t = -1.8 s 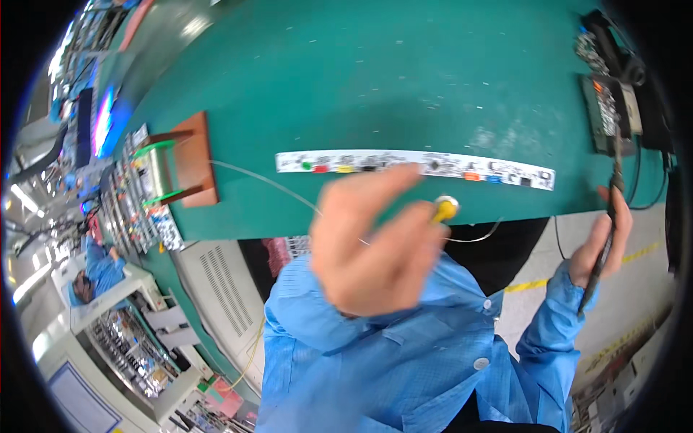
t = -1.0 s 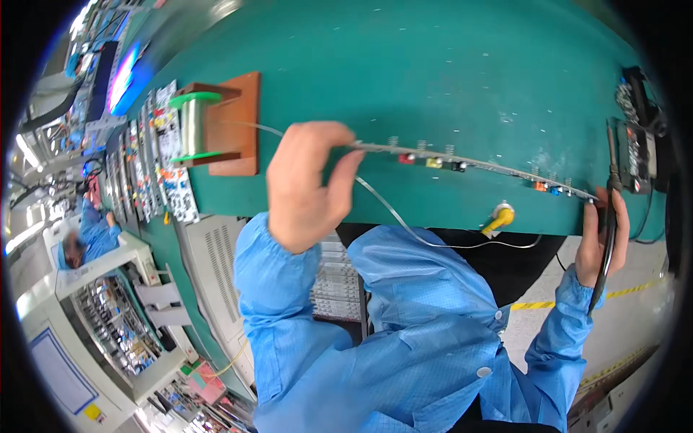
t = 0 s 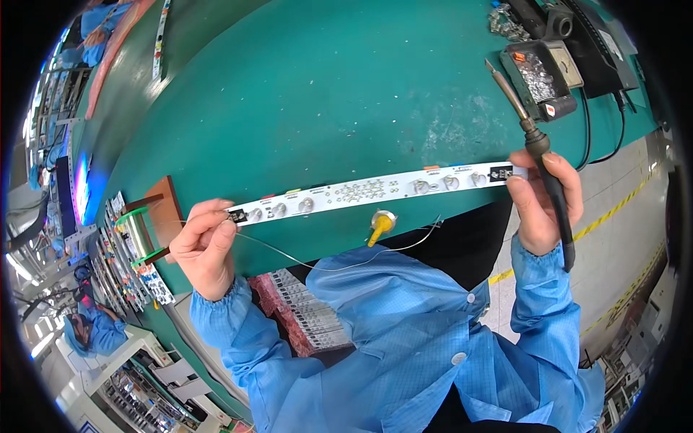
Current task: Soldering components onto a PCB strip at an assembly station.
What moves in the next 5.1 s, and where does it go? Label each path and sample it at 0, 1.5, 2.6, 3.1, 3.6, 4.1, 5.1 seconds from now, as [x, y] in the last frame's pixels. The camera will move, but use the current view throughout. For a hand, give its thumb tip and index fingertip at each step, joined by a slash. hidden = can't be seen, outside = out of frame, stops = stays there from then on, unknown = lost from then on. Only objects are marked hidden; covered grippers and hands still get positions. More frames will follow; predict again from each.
soldering iron: [538, 149] [498, 120] [495, 115] [554, 120] [545, 111] [542, 110] [548, 113]
white PCB strip: [374, 189] [372, 199] [355, 190] [257, 19] outside [163, 25] [163, 25]
left hand: [231, 226]/[222, 215] [258, 270]/[240, 259] [247, 254]/[232, 241] [136, 115]/[145, 110] [166, 34]/[173, 23] [156, 246]/[149, 252] [150, 239]/[144, 240]
right hand: [511, 188]/[543, 154] [457, 172]/[493, 113] [474, 165]/[484, 113] [523, 157]/[555, 114] [528, 137]/[545, 102] [525, 128]/[541, 93] [531, 123]/[545, 92]

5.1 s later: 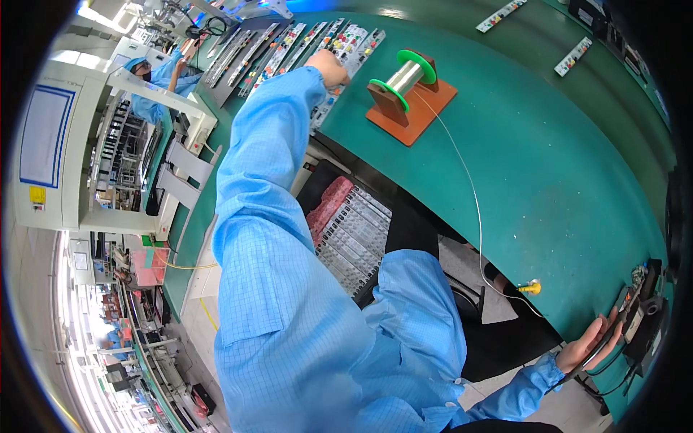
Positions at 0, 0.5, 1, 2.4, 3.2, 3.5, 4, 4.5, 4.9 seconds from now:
soldering iron: [612, 328] [611, 330] [613, 305] [605, 339] [603, 324] [603, 313] [603, 316] [610, 315] [595, 331]
white PCB strip: [355, 65] [510, 103] [572, 217] [576, 247] stops
white PCB strip: [344, 52] [498, 180] [567, 226] [608, 192] [559, 262] [553, 251] [556, 250] [564, 257] [564, 257]
left hand: [348, 82]/[337, 75] [517, 99]/[514, 89] [577, 244]/[572, 248] [606, 255]/[593, 253] [488, 163]/[490, 164] [492, 174]/[488, 172] [497, 167]/[491, 167] [515, 298]/[529, 291] [531, 336]/[536, 335]
right hand: [603, 324]/[620, 319] [596, 326]/[618, 324] [597, 307]/[618, 299] [562, 341]/[603, 342] [581, 325]/[604, 319] [580, 312]/[604, 306] [581, 310]/[605, 305] [590, 306]/[612, 305] [570, 335]/[595, 328]

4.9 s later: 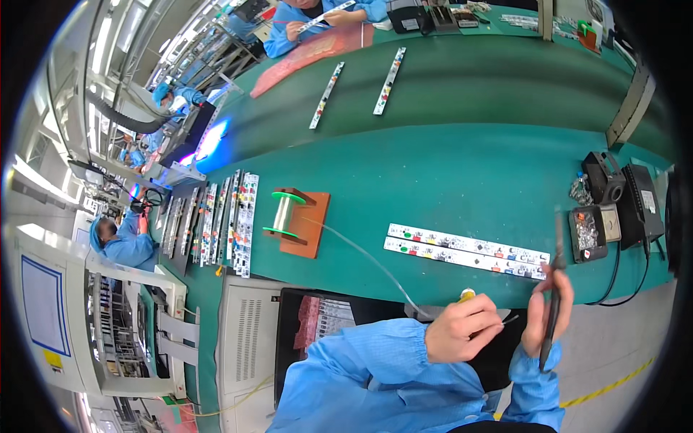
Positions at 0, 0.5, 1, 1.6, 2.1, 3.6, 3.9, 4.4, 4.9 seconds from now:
soldering iron: [559, 273] [547, 276] [571, 263] [571, 252] stops
white PCB strip: hidden hidden hidden hidden hidden [309, 75] [326, 93] [334, 98] [336, 86]
solder wire: [384, 271] [382, 274] [383, 269] [384, 268] [373, 260] stops
left hand: [495, 327]/[496, 324] [497, 314]/[501, 310] [492, 294]/[497, 287] [490, 289]/[492, 285] [370, 97]/[365, 89] [318, 98]/[337, 86] [344, 174]/[392, 151] [347, 216]/[417, 190] [351, 163]/[402, 148]
right hand: [537, 296]/[556, 271] [525, 299]/[545, 279] [559, 262]/[572, 245] [557, 259]/[570, 236] [563, 260]/[573, 238] [567, 264]/[574, 244] [568, 261]/[577, 241] stops

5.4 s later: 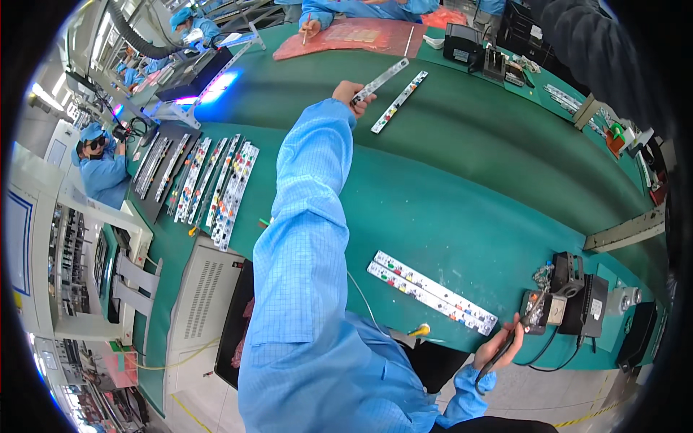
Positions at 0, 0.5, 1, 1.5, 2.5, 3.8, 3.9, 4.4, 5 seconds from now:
soldering iron: [516, 328] [516, 331] [514, 332] [518, 334] [510, 330] [500, 345] [518, 346] [517, 329] [530, 349]
white PCB strip: [380, 81] [365, 84] [345, 83] [345, 84] [350, 86] [338, 93] stops
solder wire: [366, 303] [366, 303] [366, 303] [366, 303] [366, 303] [352, 319] [348, 317] [344, 329] [344, 329]
left hand: [362, 87]/[372, 94] [332, 87]/[329, 93] [304, 99]/[309, 97] [353, 95]/[353, 94] [370, 65]/[359, 71] [441, 360]/[447, 354] [440, 354]/[447, 349] [420, 307]/[430, 301] [444, 297]/[457, 297]
right hand: [508, 333]/[520, 324] [508, 336]/[520, 326] [507, 336]/[519, 326] [509, 339]/[522, 328] [505, 326]/[518, 320] [473, 358]/[500, 351] [496, 354]/[522, 348] [494, 332]/[516, 324] [504, 348]/[531, 346]

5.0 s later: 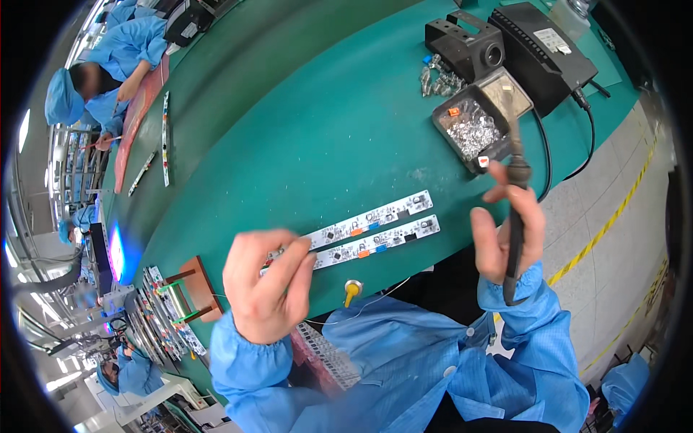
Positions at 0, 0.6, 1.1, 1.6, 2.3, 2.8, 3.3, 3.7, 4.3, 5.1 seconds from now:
soldering iron: [518, 184] [541, 164] [538, 170] [499, 175] [456, 212] [457, 220] [453, 223] [448, 224] stops
white PCB strip: [363, 248] [363, 248] [363, 248] [363, 248] [366, 250] [356, 260] [402, 243] [401, 241] [388, 247] [398, 240]
small metal spring: hidden [426, 71] hidden hidden hidden [394, 244] [394, 246] hidden hidden hidden
left hand: [302, 255]/[304, 245] [421, 66]/[412, 67] [414, 58]/[403, 67] [327, 214]/[323, 202] [325, 262]/[332, 247] [374, 250]/[389, 244] [367, 253]/[388, 254] [371, 252]/[395, 251] [377, 247]/[394, 238] [383, 253]/[396, 249]
right hand: [480, 214]/[510, 183] [498, 192]/[540, 169] [500, 197]/[539, 172] [467, 211]/[491, 174] [440, 233]/[439, 228] [440, 235]/[440, 239] [438, 245]/[438, 240] [437, 253]/[435, 239] stops

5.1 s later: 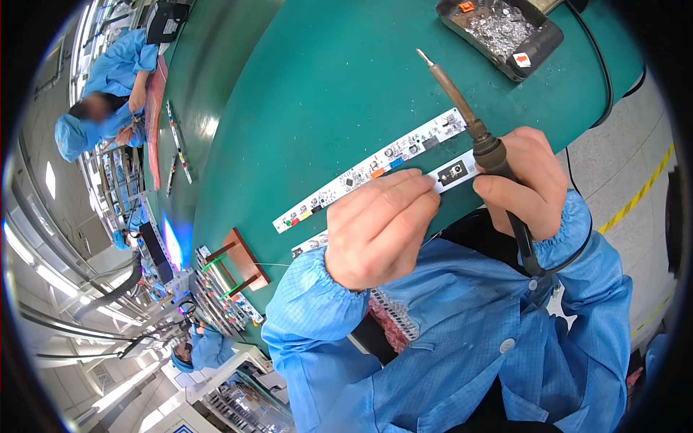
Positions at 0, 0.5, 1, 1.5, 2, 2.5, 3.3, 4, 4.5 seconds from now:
soldering iron: [491, 155] [497, 150] [513, 134] [493, 92] [512, 161] [493, 195] [520, 131] [521, 129] [525, 128]
white PCB strip: [439, 180] [430, 187] [344, 230] [361, 210] stops
solder wire: [276, 264] [276, 264] [276, 264] [312, 281] [316, 278] [282, 308] [323, 270] [322, 271] hidden
left hand: [417, 199]/[430, 194] [423, 195]/[420, 179] [426, 195]/[436, 189] [438, 262]/[428, 253] [423, 253]/[415, 244] [450, 290]/[442, 281] [431, 219]/[422, 236] [432, 216]/[426, 232] unknown
right hand: [485, 195]/[476, 175] [485, 177]/[483, 173] [495, 178]/[496, 161] [485, 138]/[475, 106] [498, 205]/[506, 174] [487, 243]/[489, 229] [545, 133]/[529, 106] [551, 128]/[528, 102] [553, 125]/[529, 102]

